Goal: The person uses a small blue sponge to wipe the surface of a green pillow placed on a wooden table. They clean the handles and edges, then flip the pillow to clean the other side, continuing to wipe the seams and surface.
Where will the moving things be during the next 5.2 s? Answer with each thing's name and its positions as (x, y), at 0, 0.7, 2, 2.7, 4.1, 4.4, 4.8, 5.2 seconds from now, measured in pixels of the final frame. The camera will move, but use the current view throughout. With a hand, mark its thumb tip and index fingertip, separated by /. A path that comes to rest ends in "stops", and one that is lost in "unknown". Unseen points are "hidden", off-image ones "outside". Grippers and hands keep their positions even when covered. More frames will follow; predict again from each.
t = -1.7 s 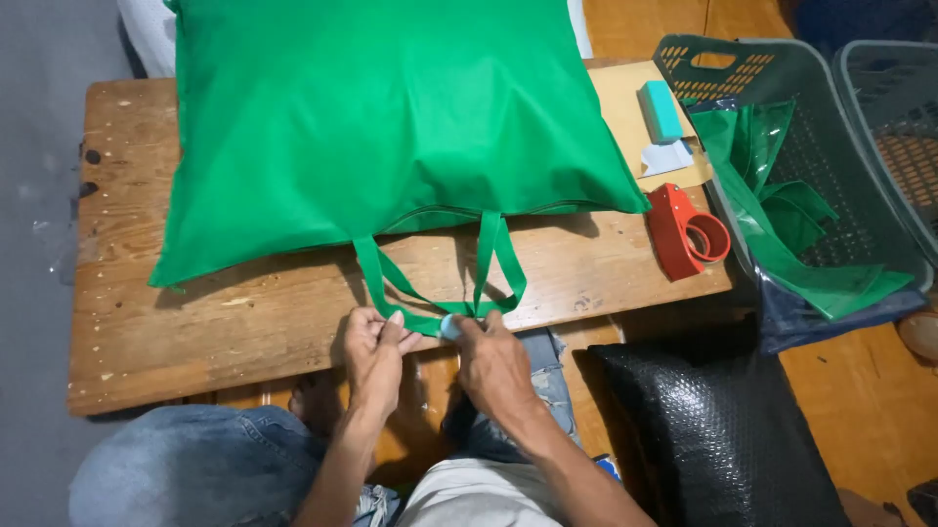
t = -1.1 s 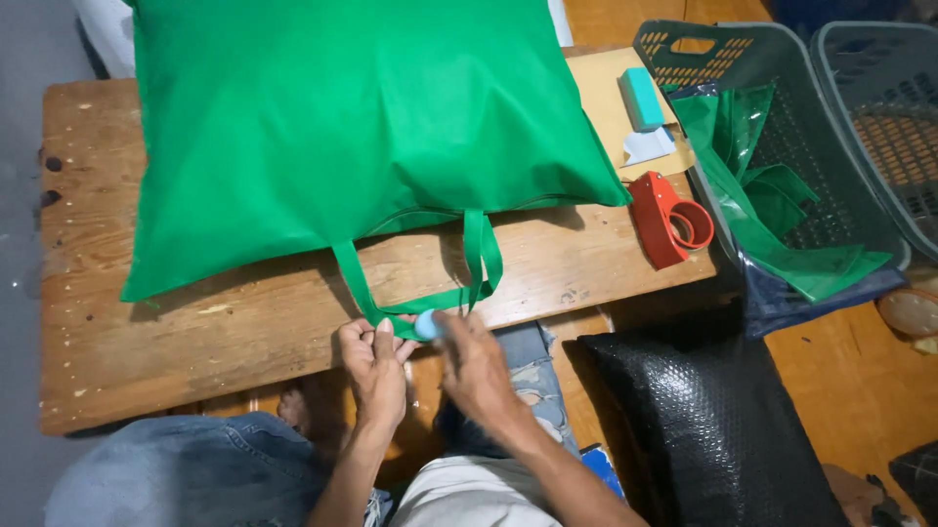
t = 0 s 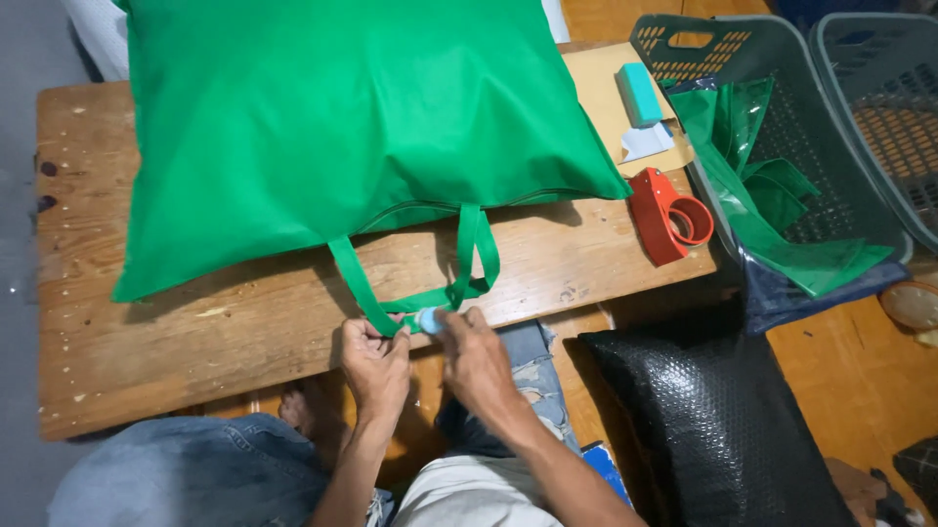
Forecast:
pillow in green carry bag: (352, 110) (349, 104) (338, 107) (343, 105) (351, 109) (353, 111) (370, 110) (388, 92)
small light blue brush: (432, 321) (443, 308) (421, 324) (432, 297) (462, 230) (442, 285) (443, 284) (513, 284)
left hand: (406, 327)/(381, 324) (413, 335)/(396, 319) (403, 348)/(399, 330) (407, 349)/(416, 336) (408, 352)/(420, 339) (414, 362)/(420, 353) (392, 365)/(405, 356) (345, 229)/(309, 238)
right hand: (441, 336)/(433, 319) (450, 318)/(442, 300) (433, 331)/(417, 320) (461, 298)/(430, 299) (478, 235)/(461, 220) (472, 284)/(437, 277) (457, 286)/(440, 272) (524, 293)/(515, 274)

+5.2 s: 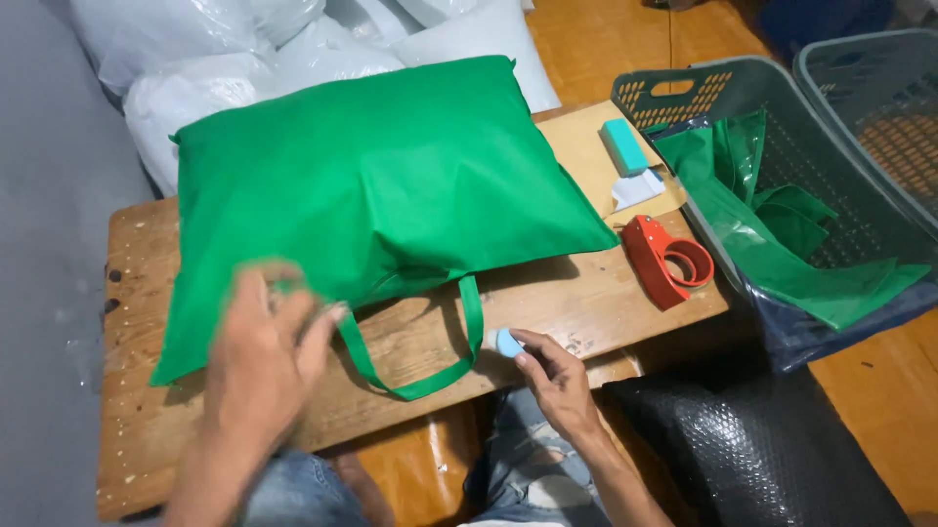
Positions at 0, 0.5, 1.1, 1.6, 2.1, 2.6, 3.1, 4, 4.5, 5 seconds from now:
pillow in green carry bag: (369, 193) (359, 195) stops
small light blue brush: (509, 344) (419, 236) (417, 222) (357, 182) (433, 227) (450, 242) (433, 247) (453, 234) (311, 161) (333, 165)
left hand: (340, 314)/(309, 324) (340, 151)/(341, 139) (321, 143)/(330, 142) (317, 145)/(322, 144) (321, 147)/(325, 146) (322, 148)/(327, 148) (318, 150)/(324, 147) (317, 148)/(323, 147) (306, 153)/(315, 151) (318, 154)/(326, 156)
right hand: (519, 353)/(511, 334) (439, 250)/(425, 228) (429, 253)/(419, 221) (379, 200)/(356, 179) (448, 242)/(436, 221) (463, 264)/(455, 241) (442, 262)/(433, 241) (466, 249)/(456, 229) (324, 174)/(312, 157) (340, 180)/(334, 148)

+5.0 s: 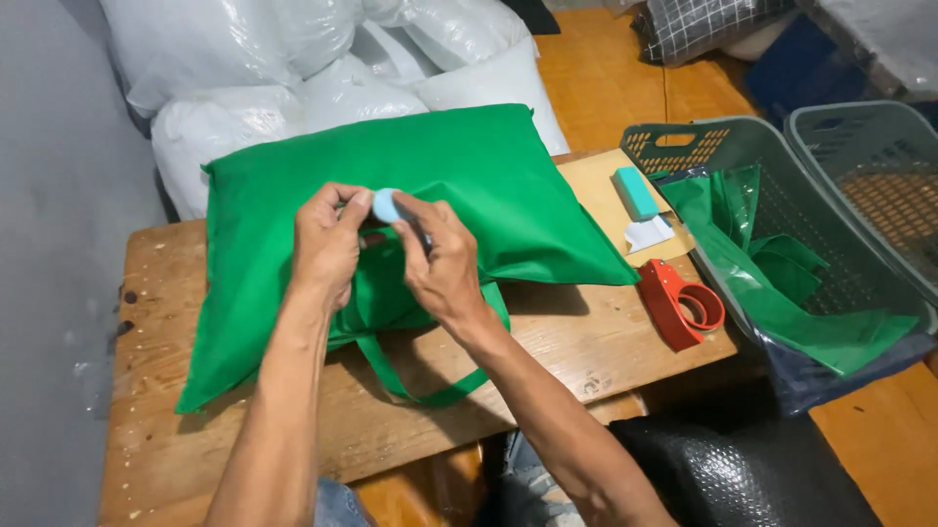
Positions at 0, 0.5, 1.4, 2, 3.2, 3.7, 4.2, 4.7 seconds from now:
pillow in green carry bag: (396, 234) (387, 238) (387, 238) (382, 234) stops
small light blue brush: (390, 208) (427, 203) (484, 227) (449, 198) (366, 261) (358, 264) (366, 255) (352, 325)
left hand: (367, 194)/(373, 196) (397, 221)/(393, 209) (450, 245)/(444, 207) (387, 178)/(423, 163) (404, 179)/(393, 148) (405, 181)/(400, 159) (392, 169)/(392, 169) (388, 172)/(387, 175)
right hand: (395, 222)/(392, 192) (437, 221)/(434, 190) (498, 246)/(491, 219) (465, 215)/(457, 190) (380, 271)/(365, 258) (374, 269)/(358, 258) (382, 270)/(366, 255) (365, 332)/(349, 327)

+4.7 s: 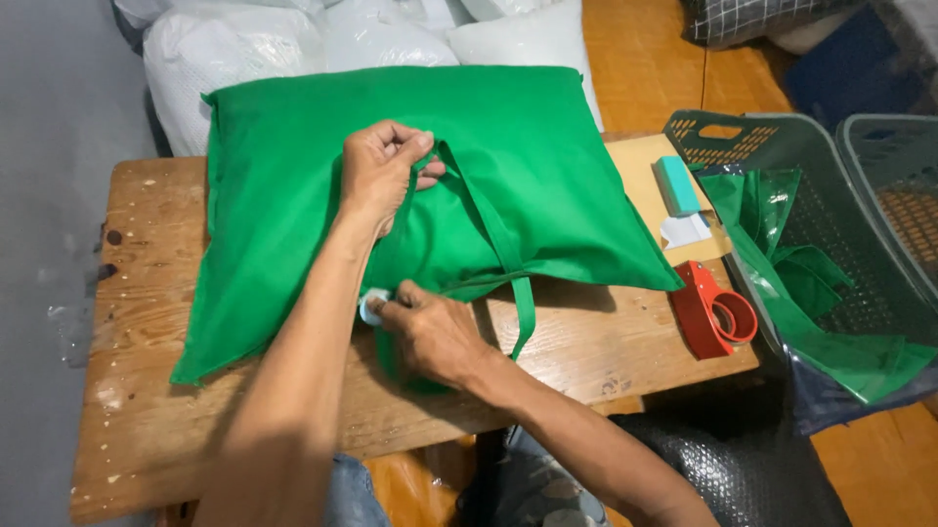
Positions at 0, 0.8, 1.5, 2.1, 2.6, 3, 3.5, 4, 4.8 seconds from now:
pillow in green carry bag: (413, 198) (412, 200) (429, 209) (442, 209) (440, 209) (489, 242) (483, 293) (426, 166) (405, 218)
small light blue brush: (375, 307) (433, 349) (543, 323) (614, 324) (598, 309) (661, 320) (774, 338) (735, 137) (544, 300)
left hand: (429, 134)/(426, 137) (431, 137)/(426, 137) (420, 176)/(428, 162) (382, 232)/(323, 165) (383, 237)/(283, 160) (321, 228)/(260, 192) unknown
right hand: (390, 317)/(371, 309) (443, 358)/(427, 331) (526, 336)/(547, 292) (618, 291)/(613, 311) (609, 267)/(611, 284) (682, 268)/(678, 281) (842, 281)/(805, 299) (753, 92)/(726, 119) (533, 306)/(526, 273)

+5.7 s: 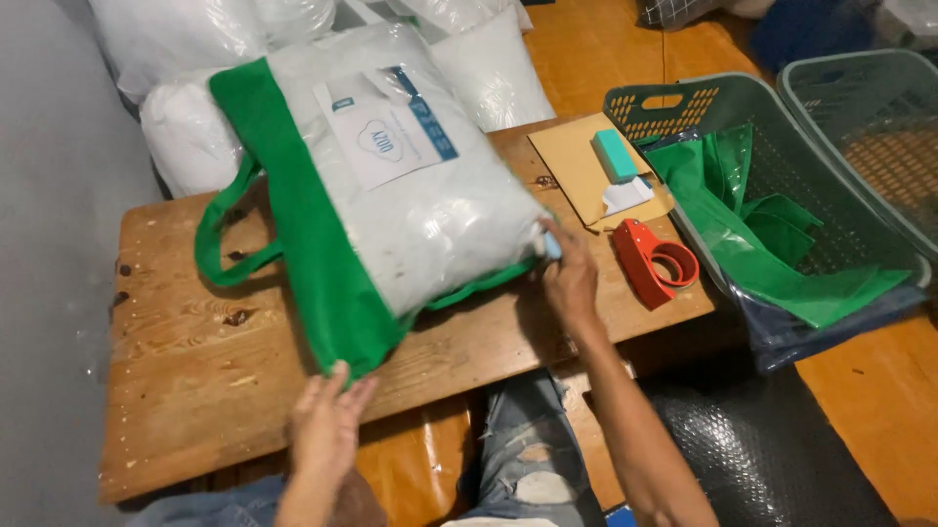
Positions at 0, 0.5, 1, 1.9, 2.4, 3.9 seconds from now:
pillow in green carry bag: (374, 198) (379, 205) (369, 210) (359, 210) (358, 208) (370, 212)
small light blue brush: (550, 246) (438, 365) (372, 386) (393, 385) (400, 384) (382, 384)
left hand: (340, 371)/(331, 380) (346, 395)/(360, 389) (360, 410)/(360, 393) (373, 417)/(370, 411) (370, 403)/(375, 400) (390, 409)/(384, 387)
right hand: (561, 268)/(543, 222) (433, 386)/(450, 344) (392, 399)/(371, 372) (392, 393)/(391, 364) (398, 394)/(397, 367) (394, 397)/(380, 370)

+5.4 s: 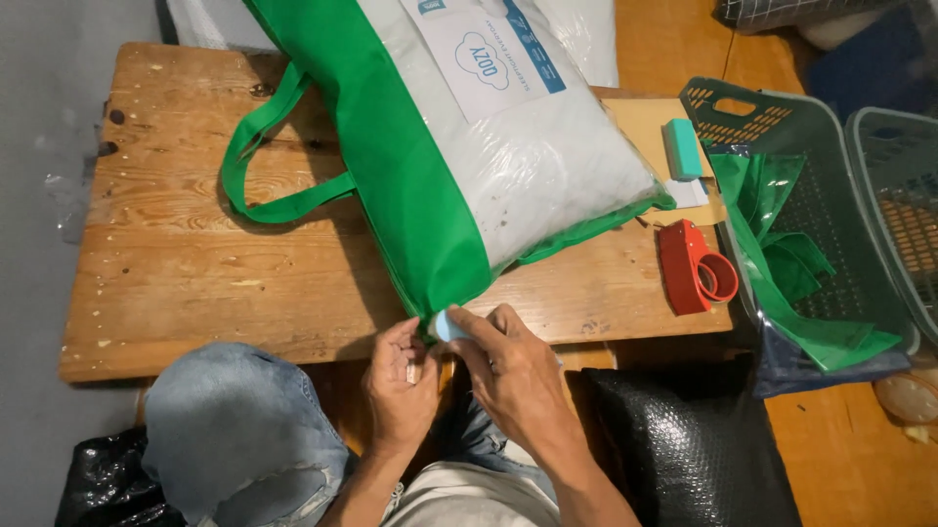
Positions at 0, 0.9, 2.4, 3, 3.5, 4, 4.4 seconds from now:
small light blue brush: (450, 325) (432, 336) (448, 342) (432, 350) (445, 345) (454, 346) (451, 338)
left hand: (438, 346)/(416, 320) (440, 352)/(402, 325) (412, 361)/(413, 351) (406, 355)/(409, 354) (419, 364)/(418, 360) stops
right hand: (455, 342)/(450, 309) (445, 351)/(431, 327) (460, 358)/(451, 326) (446, 368)/(433, 339) (460, 356)/(447, 330) stops

